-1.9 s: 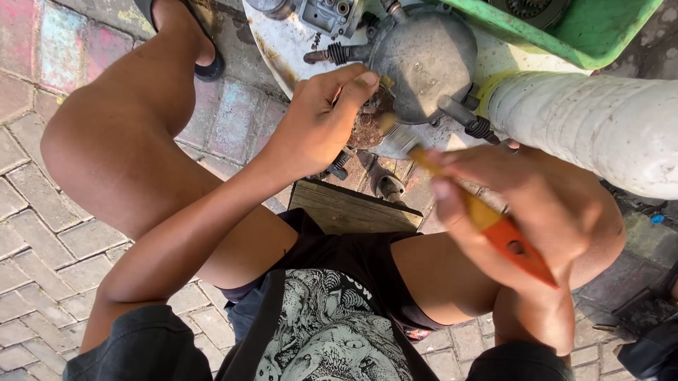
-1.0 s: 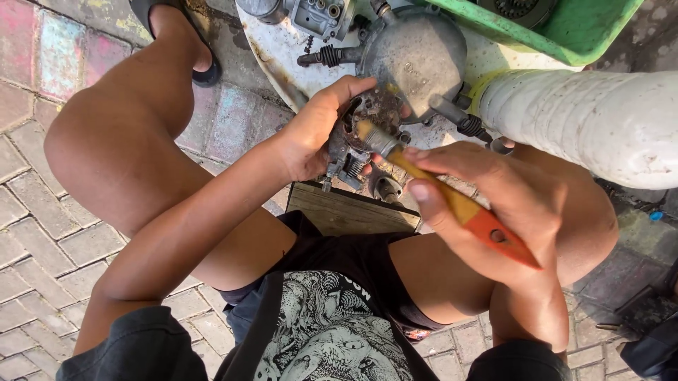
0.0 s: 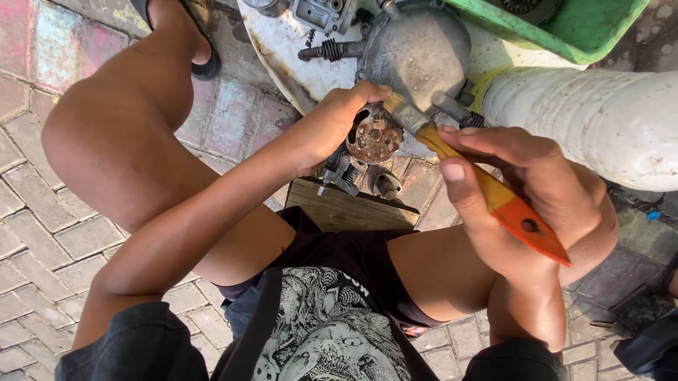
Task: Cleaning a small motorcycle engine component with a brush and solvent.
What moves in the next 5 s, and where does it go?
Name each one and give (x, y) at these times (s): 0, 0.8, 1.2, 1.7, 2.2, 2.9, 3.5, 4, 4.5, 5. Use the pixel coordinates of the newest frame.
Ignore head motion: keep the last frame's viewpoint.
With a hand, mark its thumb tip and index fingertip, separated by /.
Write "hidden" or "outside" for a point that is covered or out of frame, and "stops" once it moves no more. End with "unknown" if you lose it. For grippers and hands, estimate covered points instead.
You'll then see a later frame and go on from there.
paintbrush with yellow and orange handle: (474, 177) (440, 212) (468, 185) (467, 199) (453, 197) (440, 218) (422, 208) (430, 196) (436, 184) (426, 186)
small metal engine cover with rusty round plate and spring: (363, 140) (370, 143) (365, 131) (363, 122) (359, 109) (338, 96) (330, 88) (332, 95) (327, 97) (333, 104)
left hand: (383, 88)/(392, 88) (374, 129)/(385, 102) (384, 71)/(407, 105) (362, 55)/(367, 119) (338, 39)/(356, 90) (296, 27)/(356, 46) (280, 32)/(319, 21) (289, 34)/(338, 44) (282, 35)/(328, 47) (300, 42)/(345, 52)
right hand: (447, 156)/(467, 141) (399, 204)/(408, 185) (448, 166)/(458, 157) (449, 186)/(445, 173) (439, 180)/(517, 274) (422, 218)/(431, 230) (532, 345)/(400, 227) (414, 204)/(427, 218) (420, 200)/(434, 202) (408, 227)/(434, 199)

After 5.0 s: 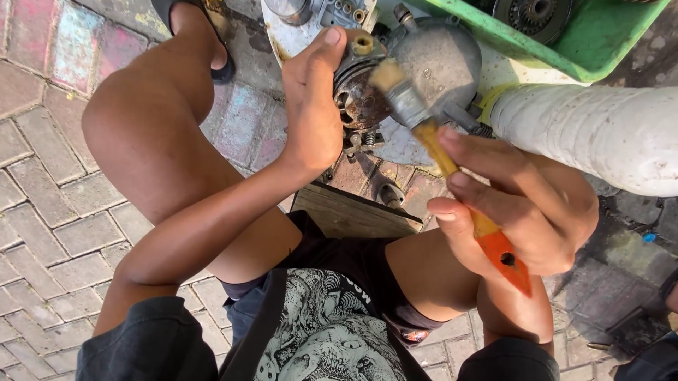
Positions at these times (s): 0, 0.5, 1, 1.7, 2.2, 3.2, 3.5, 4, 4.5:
paintbrush with yellow and orange handle: (450, 173) (455, 174) (442, 176) (467, 168) (480, 159) (546, 176) (508, 177) (465, 117) (425, 102)
small metal engine cover with rusty round plate and spring: (360, 97) (368, 101) (370, 96) (371, 87) (365, 71) (391, 36) (405, 39) outside outside
left hand: (336, 37)/(374, 51) (340, 41)/(381, 54) (341, 40)/(383, 49) (340, 28)/(380, 46) (331, 35)/outside outside (375, 13)/outside outside outside
right hand: (433, 209)/(457, 186) (432, 211)/(459, 190) (421, 211)/(439, 192) (445, 190)/(469, 177) (469, 182)/(480, 173) (601, 215)/(577, 180) (512, 192)/(513, 175) (438, 101)/(449, 100) (405, 90)/(404, 84)

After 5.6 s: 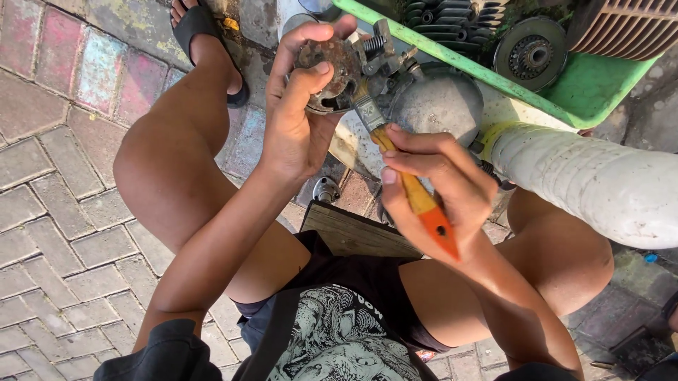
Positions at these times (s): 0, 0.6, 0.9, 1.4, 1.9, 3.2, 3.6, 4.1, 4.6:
paintbrush with yellow and orange handle: (403, 169) (428, 164) (422, 163) (422, 168) (423, 172) (425, 177) (430, 172) (453, 174) (454, 174)
small metal engine cover with rusty round plate and spring: (337, 76) (330, 81) (334, 82) (339, 86) (339, 86) (345, 89) (348, 90) (351, 91) (356, 92)
left hand: (327, 70)/(331, 40) (320, 79)/(321, 47) (326, 79)/(327, 51) (330, 83)/(333, 55) (328, 79)/(331, 52) (336, 80)/(339, 56) (337, 85)/(341, 58) (340, 82)/(348, 59) (344, 82)/(351, 59)
right hand: (390, 167)/(387, 163) (416, 156)/(415, 152) (408, 153)/(411, 152) (410, 158)/(410, 156) (409, 158)/(412, 161) (414, 165)/(416, 165) (414, 165)/(420, 164) (433, 160)/(437, 161) (435, 156)/(436, 159)

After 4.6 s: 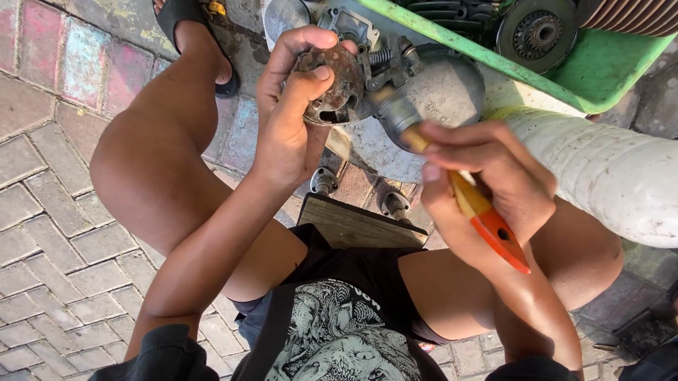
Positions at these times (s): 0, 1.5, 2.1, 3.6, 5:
paintbrush with yellow and orange handle: (448, 175) (410, 197) (451, 194) (484, 159) (522, 192)
small metal engine cover with rusty round plate and spring: (339, 84) (335, 74) (331, 82) (409, 125) (367, 147)
left hand: (325, 72)/(331, 46) (312, 56)/(316, 27) (304, 61)/(321, 29) (394, 113)/(429, 76) (386, 92)/(386, 78)
right hand: (426, 155)/(428, 158) (388, 192)/(398, 184) (434, 177)/(437, 188) (488, 93)/(482, 138) (480, 149)/(478, 172)

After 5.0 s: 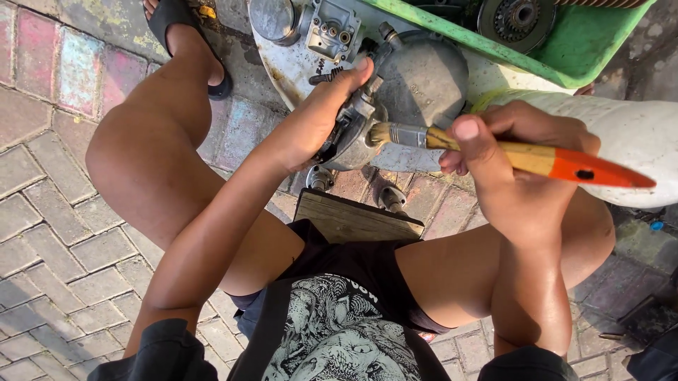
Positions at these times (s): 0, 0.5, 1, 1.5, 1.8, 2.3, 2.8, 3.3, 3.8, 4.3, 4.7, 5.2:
paintbrush with yellow and orange handle: (503, 156) (483, 187) (467, 186) (454, 176) (440, 179) (426, 172) (430, 173) (374, 195) (379, 204) (376, 194) (385, 190) (393, 188)
small metal engine cover with rusty round plate and spring: (353, 127) (347, 128) (335, 122) (327, 104) (329, 98) (324, 98) (320, 94) (315, 90) (316, 92) (306, 89) (295, 84) (289, 84)
left hand: (364, 65)/(370, 60) (354, 65)/(367, 66) (319, 53)/(368, 74) (303, 43)/(350, 117) (299, 39)/(363, 76) (277, 30)/(349, 71) (295, 23)/(349, 73) (299, 38)/(346, 72) (298, 46)/(340, 67) (280, 40)/(324, 58) (266, 35)/(328, 61) (253, 33)/(322, 57)
right hand: (459, 115)/(461, 140) (434, 170)/(437, 168) (424, 173)/(427, 164) (415, 174)/(425, 158) (398, 177)/(409, 155) (386, 180)/(402, 153) (397, 184)/(408, 159) (343, 187)/(351, 178) (351, 188)/(349, 185) (350, 190)/(348, 180) (357, 180)/(354, 170) (360, 178)/(359, 173)

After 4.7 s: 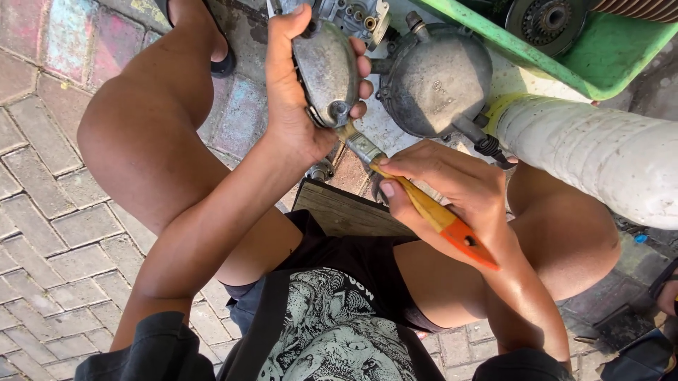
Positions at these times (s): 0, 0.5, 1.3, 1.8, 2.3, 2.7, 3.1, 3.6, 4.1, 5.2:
paintbrush with yellow and orange handle: (413, 194) (422, 192) (446, 182) (473, 176) (492, 190) (508, 164) (477, 180) (470, 187) (465, 191) (482, 191)
small metal engine cover with rusty round plate and spring: (324, 72) (319, 71) (319, 72) (339, 86) (354, 112) (355, 109) (353, 105) (355, 108) (355, 113) (368, 112)
left hand: (301, 14)/(361, 49) (288, 11)/(357, 44) (277, 19)/(382, 42) (314, 30)/(409, 67) (358, 71)/(397, 124) (360, 64)/(396, 117) (362, 57)/(385, 87) (368, 60)/(394, 113) (371, 77)/(382, 118) (348, 57)/(341, 113)
right hand: (383, 180)/(383, 170) (388, 178)/(387, 173) (414, 162)/(420, 156) (446, 148)/(453, 145) (453, 160)/(457, 158) (505, 159)/(500, 142) (438, 162)/(435, 152) (433, 161)/(431, 162) (427, 170)/(422, 171) (448, 158)/(443, 158)

